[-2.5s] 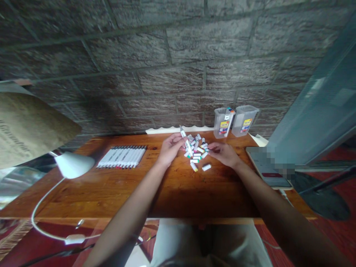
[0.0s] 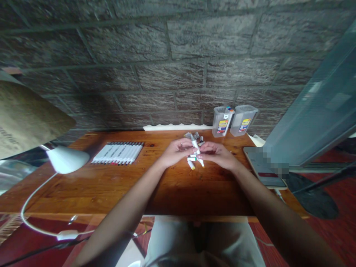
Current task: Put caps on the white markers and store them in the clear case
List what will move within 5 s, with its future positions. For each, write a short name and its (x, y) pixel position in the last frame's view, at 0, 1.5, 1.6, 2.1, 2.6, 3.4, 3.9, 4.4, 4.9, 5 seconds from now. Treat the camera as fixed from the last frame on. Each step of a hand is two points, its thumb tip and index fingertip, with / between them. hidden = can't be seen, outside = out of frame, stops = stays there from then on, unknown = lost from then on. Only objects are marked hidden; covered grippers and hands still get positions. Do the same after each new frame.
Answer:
white marker: (194, 142) (218, 139) (219, 141) (220, 139) (222, 140) (215, 145) stops
white marker cap: (198, 151) (183, 148) (184, 147) (187, 143) (188, 144) (191, 147) (191, 147) (194, 146) (197, 152) (197, 152)
left hand: (197, 152)/(198, 148) (190, 142)/(191, 140) (189, 141)/(189, 139) (188, 142)/(191, 138) (188, 140)/(188, 139) (193, 141)/(193, 148) (193, 142)/(195, 143) (199, 152)/(200, 149) (200, 158)/(200, 152) (200, 157)/(198, 152)
right hand: (200, 158)/(200, 152) (212, 136)/(211, 143) (212, 136)/(210, 142) (211, 139)/(210, 138) (209, 139)/(207, 138) (201, 147)/(200, 144) (201, 145)/(200, 144) (202, 145)/(201, 143) (202, 146)/(202, 148) (202, 146)/(202, 149)

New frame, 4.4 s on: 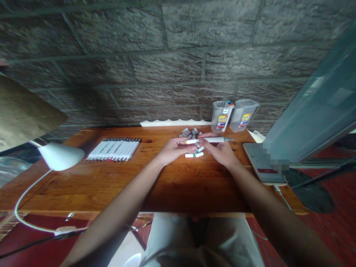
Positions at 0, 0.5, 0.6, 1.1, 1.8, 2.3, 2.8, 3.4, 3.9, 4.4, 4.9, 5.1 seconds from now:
white marker: (214, 139) (214, 137) (215, 138) (214, 142) (226, 136) (212, 143) (223, 138) (214, 141) (220, 133) (220, 133) (209, 139) (206, 137)
right hand: (199, 140)/(198, 138) (200, 141)/(200, 143) (199, 141)/(200, 144) (199, 144)/(198, 146) (209, 132)/(209, 137) (202, 141)/(200, 142) (206, 134)/(205, 138) (203, 139)/(201, 140) (210, 132)/(208, 130) (206, 134)/(206, 136) (202, 139)/(200, 142) (206, 134)/(201, 135)

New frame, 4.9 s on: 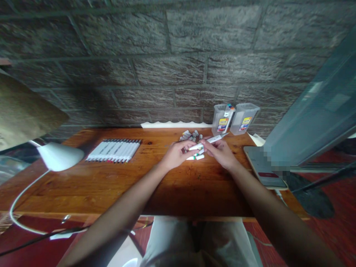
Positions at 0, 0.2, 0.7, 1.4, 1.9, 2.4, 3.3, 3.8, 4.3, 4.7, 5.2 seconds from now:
white marker: (211, 141) (207, 139) (203, 141) (182, 122) (174, 122) (176, 127) (182, 130) (183, 133) (188, 137) (188, 140) (194, 145)
white marker cap: (193, 148) (192, 145) (189, 148) (181, 133) (173, 137) (174, 141) (178, 141) (178, 142) (179, 141) (180, 143) (183, 145)
white marker cap: hidden hidden hidden hidden hidden hidden hidden (196, 141) (206, 128) (200, 137) (205, 145)
left hand: (198, 152)/(198, 147) (197, 149)/(196, 144) (198, 150)/(198, 145) (186, 134)/(186, 133) (178, 129)/(178, 130) (177, 129)/(181, 130) (183, 131)/(184, 138) (183, 132)/(188, 137) (190, 140)/(189, 144) (189, 144)/(190, 141) (193, 150)/(193, 146)
right hand: (203, 141)/(202, 145) (207, 137)/(203, 137) (202, 144)/(200, 144) (201, 145)/(200, 144) (200, 134)/(198, 133) (197, 145)/(195, 145) (197, 145)/(196, 143) (198, 142)/(196, 142) (211, 125)/(207, 128) (202, 132)/(200, 138) (204, 129)/(201, 143)

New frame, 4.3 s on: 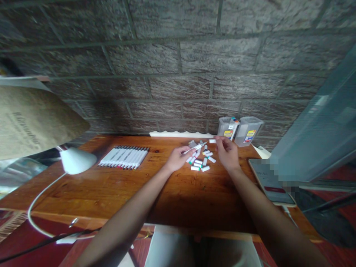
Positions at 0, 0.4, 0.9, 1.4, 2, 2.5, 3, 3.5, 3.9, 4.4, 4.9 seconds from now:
white marker: (195, 148) (195, 151) (200, 156) (207, 166) (207, 164) (206, 161) (192, 154) (181, 159) (187, 165) (188, 158) (193, 153)
white marker cap: (186, 152) (187, 153) (190, 156) (196, 164) (197, 164) (195, 159) (184, 153) (170, 159) (176, 163) (176, 154) (182, 147)
white marker cap: (212, 141) (206, 149) (211, 157) (219, 168) (217, 165) (215, 163) (200, 154) (191, 160) (200, 167) (200, 162) (205, 159)
left hand: (196, 152)/(196, 156) (196, 155)/(196, 152) (199, 161)/(199, 157) (205, 169)/(206, 166) (205, 168)/(206, 163) (204, 165)/(203, 160) (188, 143)/(190, 144) (173, 134)/(184, 139) (180, 139)/(188, 147) (172, 132)/(181, 142) (182, 139)/(182, 145)
right hand: (217, 138)/(213, 140) (208, 145)/(206, 150) (211, 142)/(207, 154) (227, 136)/(209, 149) (226, 138)/(211, 152) (221, 136)/(210, 149) (201, 151)/(200, 157) (195, 160)/(192, 162) (190, 169)/(188, 168) (191, 163)/(192, 163) (196, 158)/(195, 154)

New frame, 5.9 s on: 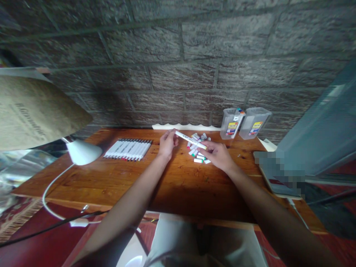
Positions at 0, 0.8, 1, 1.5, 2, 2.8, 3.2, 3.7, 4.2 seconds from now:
white marker: (191, 140) (191, 141) (191, 140) (195, 135) (225, 146) (218, 144) (217, 144) (215, 142) (211, 137)
white marker cap: (179, 133) (180, 133) (180, 133) (181, 130) (213, 158) (210, 157) (210, 159) (210, 156) (207, 152)
white marker cap: (202, 147) (203, 148) (203, 149) (210, 140) (237, 132) (226, 131) (224, 131) (221, 126) (216, 121)
left hand: (177, 129)/(178, 132) (177, 127)/(179, 129) (177, 127)/(179, 129) (179, 128)/(181, 131) (213, 168)/(210, 163) (212, 166)/(211, 161) (213, 169)/(211, 163) (212, 165)/(210, 161) (211, 160)/(210, 157)
right hand: (199, 150)/(198, 146) (199, 151)/(197, 146) (199, 151)/(197, 146) (205, 142)/(204, 140) (223, 128)/(219, 133) (231, 123)/(220, 128) (229, 124)/(218, 129) (220, 130)/(213, 130) (211, 137)/(206, 136)

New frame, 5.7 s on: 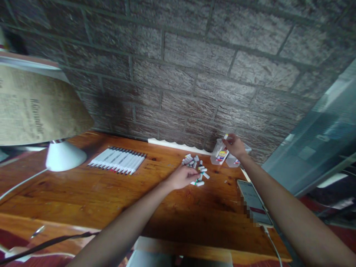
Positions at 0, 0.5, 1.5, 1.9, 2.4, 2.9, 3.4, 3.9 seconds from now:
white marker cap: (226, 137) (220, 145) hidden hidden hidden hidden hidden hidden
white marker: (139, 164) (139, 164) (139, 164) (140, 165) (158, 175) (161, 177) (190, 173) (192, 171)
left hand: (202, 177)/(199, 181) (201, 177)/(199, 181) (174, 162)/(169, 159) (167, 161)/(162, 155) (168, 165)/(168, 159) (171, 173)/(166, 172) (194, 168)/(193, 167) (194, 169)/(194, 164)
right hand: (222, 139)/(223, 138) (221, 141)/(220, 146) (216, 163)/(213, 167) (215, 162)/(213, 166) (209, 167)/(208, 165) (204, 171)/(203, 168) (203, 172)/(201, 165) (201, 169)/(202, 168)

